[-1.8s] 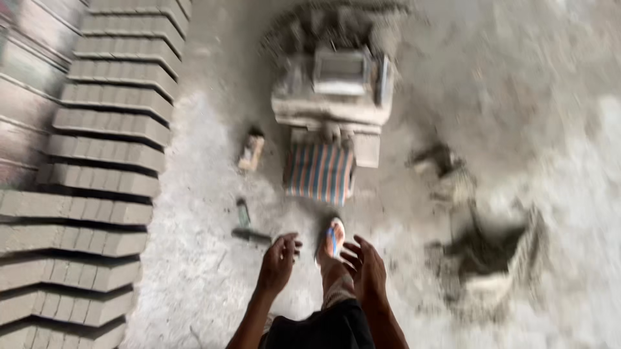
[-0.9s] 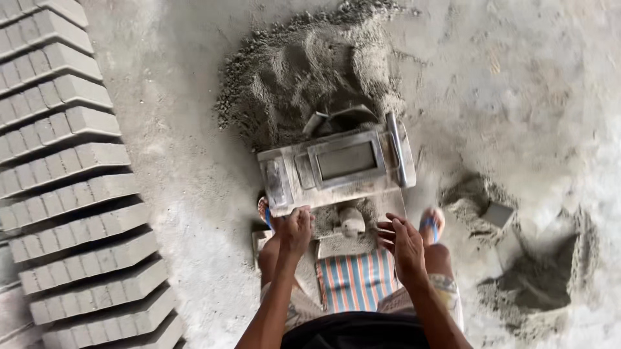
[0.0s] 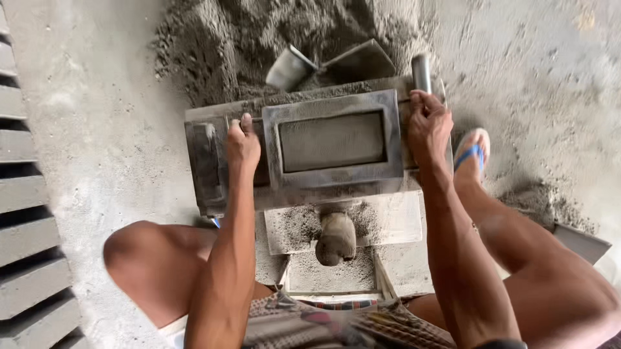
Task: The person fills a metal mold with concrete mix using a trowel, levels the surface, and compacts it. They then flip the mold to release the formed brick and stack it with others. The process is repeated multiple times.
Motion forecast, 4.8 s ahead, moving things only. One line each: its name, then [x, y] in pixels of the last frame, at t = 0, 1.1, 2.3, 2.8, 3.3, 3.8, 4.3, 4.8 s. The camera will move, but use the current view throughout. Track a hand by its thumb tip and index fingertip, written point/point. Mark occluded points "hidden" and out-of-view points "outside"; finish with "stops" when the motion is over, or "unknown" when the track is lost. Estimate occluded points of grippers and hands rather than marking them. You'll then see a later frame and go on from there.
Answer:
metal brick mold with handles: [333, 142] [345, 254] [343, 240] stops
fresh gray concrete brick: [332, 142] [344, 257] [347, 259] [347, 259] [288, 179] hidden hidden hidden
left hand: [245, 120]/[243, 129] [272, 206]/[271, 222] [272, 227]/[283, 235] [279, 236]/[293, 237] [201, 169]/[239, 163] unknown
right hand: [413, 99]/[409, 98] [427, 236]/[397, 240] [424, 225]/[412, 222] [402, 238]/[380, 240] [367, 142]/[350, 152] unknown

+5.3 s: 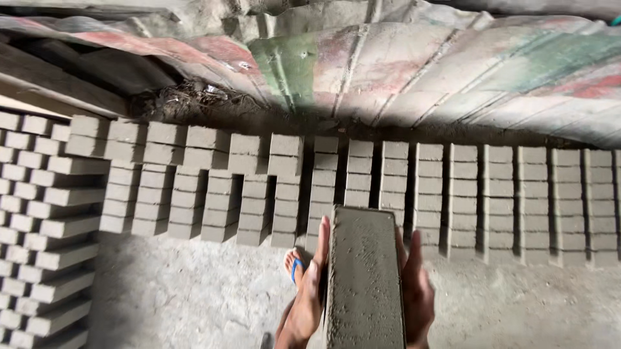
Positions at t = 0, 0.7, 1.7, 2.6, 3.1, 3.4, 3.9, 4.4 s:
fresh gray concrete brick: [364, 279] [331, 164] [331, 147] [384, 180] hidden hidden hidden hidden
black rectangular base plate: hidden [332, 188] [331, 166] outside outside outside outside outside
left hand: [318, 266]/[327, 227] [316, 157]/[317, 150] [308, 151]/[310, 158] [396, 319]/[394, 311] outside outside outside outside
right hand: [408, 267]/[418, 232] [347, 166]/[345, 158] [345, 160]/[338, 159] outside outside outside outside outside

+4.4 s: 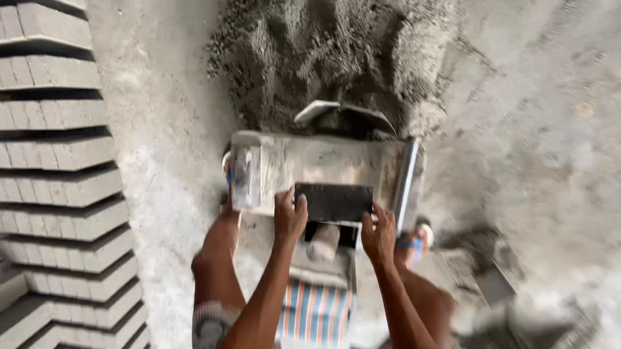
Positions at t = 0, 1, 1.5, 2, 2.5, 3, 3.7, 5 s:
metal brick mold with handles: [330, 236] [330, 236] [335, 235] [327, 254] [338, 186] [340, 179] stops
black rectangular base plate: [333, 203] [333, 187] [333, 187] [333, 187] [333, 187] hidden hidden hidden
metal scoop plate: [315, 111] [315, 111] [315, 111] [315, 111] [315, 111] [307, 123] [309, 16] [316, 130]
metal scoop plate: [367, 117] [367, 117] [367, 117] [367, 117] [367, 117] [388, 126] [355, 3] [379, 132]
left hand: [303, 201]/[293, 192] [299, 228]/[305, 221] [288, 223]/[289, 222] [262, 230]/[269, 240] [272, 172]/[279, 177] [329, 115]/[326, 118] [306, 40]/[304, 44] [306, 157]/[304, 152]
right hand: [367, 219]/[373, 207] [364, 263]/[364, 257] [375, 238]/[382, 235] [394, 257]/[383, 260] [401, 187]/[392, 191] [366, 117]/[369, 121] [360, 24]/[361, 34] [376, 163]/[371, 164]

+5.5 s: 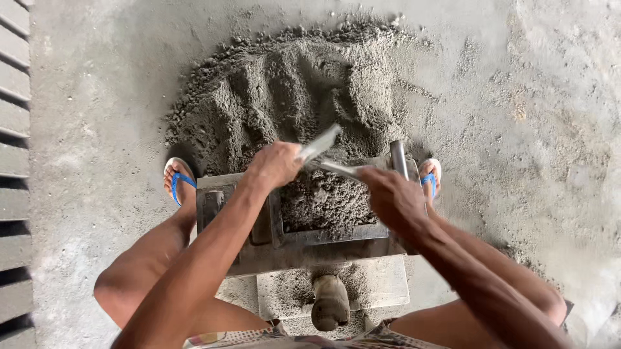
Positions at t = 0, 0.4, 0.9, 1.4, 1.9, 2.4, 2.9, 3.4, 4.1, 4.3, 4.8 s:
metal brick mold with handles: [330, 206] [330, 206] [330, 206] [330, 206] [324, 221] [325, 224] [328, 214] [325, 204] stops
metal scoop plate: [316, 145] [320, 189] [290, 177] [338, 189] [240, 192] [314, 129] [299, 140] stops
metal scoop plate: [338, 170] [332, 223] [364, 167] [328, 218] [416, 194] [330, 127] [345, 135] stops
wooden tamper block with handle: [192, 328] [192, 328] [192, 328] [192, 328] [192, 328] [192, 328] [192, 328] [192, 328] [177, 311] [86, 277] [322, 194]
steel pipe: [401, 174] [401, 174] [401, 174] [401, 174] [401, 174] [401, 174] [401, 174] [401, 174] [401, 174] [401, 174] [400, 199]
left hand: [301, 168]/[297, 170] [296, 198]/[301, 198] [303, 226]/[291, 214] [314, 200]/[334, 196] [238, 221]/[232, 218] [305, 151]/[306, 143] [258, 190]/[263, 194] [141, 242]/[139, 228] [189, 313]/[170, 308] [106, 266]/[91, 252] [348, 212]/[332, 185]
right hand: [378, 185]/[356, 185] [366, 221]/[356, 224] [382, 196]/[370, 181] [360, 212]/[350, 218] [414, 212]/[414, 219] [345, 144]/[344, 140] [395, 190]/[397, 200] [233, 180]/[234, 179] [109, 296]/[131, 301] [157, 239]/[144, 205] [384, 191]/[400, 188]

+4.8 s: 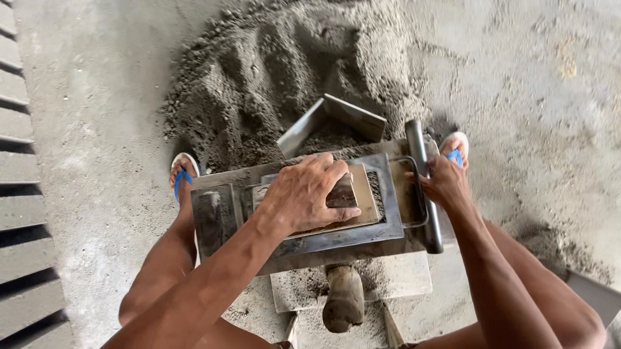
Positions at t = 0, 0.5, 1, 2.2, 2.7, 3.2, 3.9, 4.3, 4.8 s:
wooden tamper block with handle: [325, 199] [352, 195] [353, 205] [327, 196] [329, 193] [326, 198] [333, 196] [334, 200] [238, 180]
steel pipe: [424, 186] [444, 177] [428, 209] [391, 218] [359, 245] [362, 237] [399, 249] [401, 184] [390, 177]
left hand: [359, 219]/[338, 184] [380, 219]/[360, 189] [373, 233]/[356, 170] [310, 241]/[298, 186] [313, 237]/[297, 183] [312, 243]/[297, 188] [328, 238]/[307, 176] [344, 229]/[333, 195] [238, 228]/[213, 192]
right hand: [404, 178]/[423, 172] [431, 168]/[440, 174] [422, 216]/[425, 205] [380, 244]/[373, 248] [346, 222]/[341, 244] [335, 226]/[345, 247] [389, 225]/[385, 255] [408, 208]/[401, 195] [250, 220]/[227, 186]

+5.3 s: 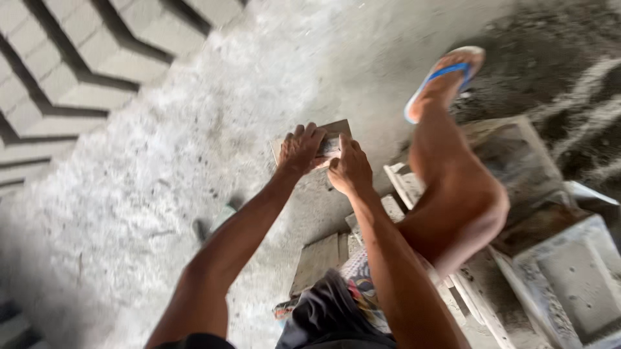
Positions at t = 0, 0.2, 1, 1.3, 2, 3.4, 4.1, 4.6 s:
wooden tamper block with handle: [318, 145] [342, 146] [317, 176] stops
flat gray metal trowel: outside outside outside outside outside outside [548, 241] outside
left hand: [323, 166]/[324, 139] [355, 157]/[354, 126] [594, 335]/[601, 275] outside outside [561, 246]/[581, 228] [544, 189]/[561, 170] [554, 233]/[572, 213]
right hand: [338, 167]/[339, 141] [371, 155]/[372, 127] outside outside outside [589, 339]/[597, 341] [527, 244]/[557, 238] [605, 310]/outside

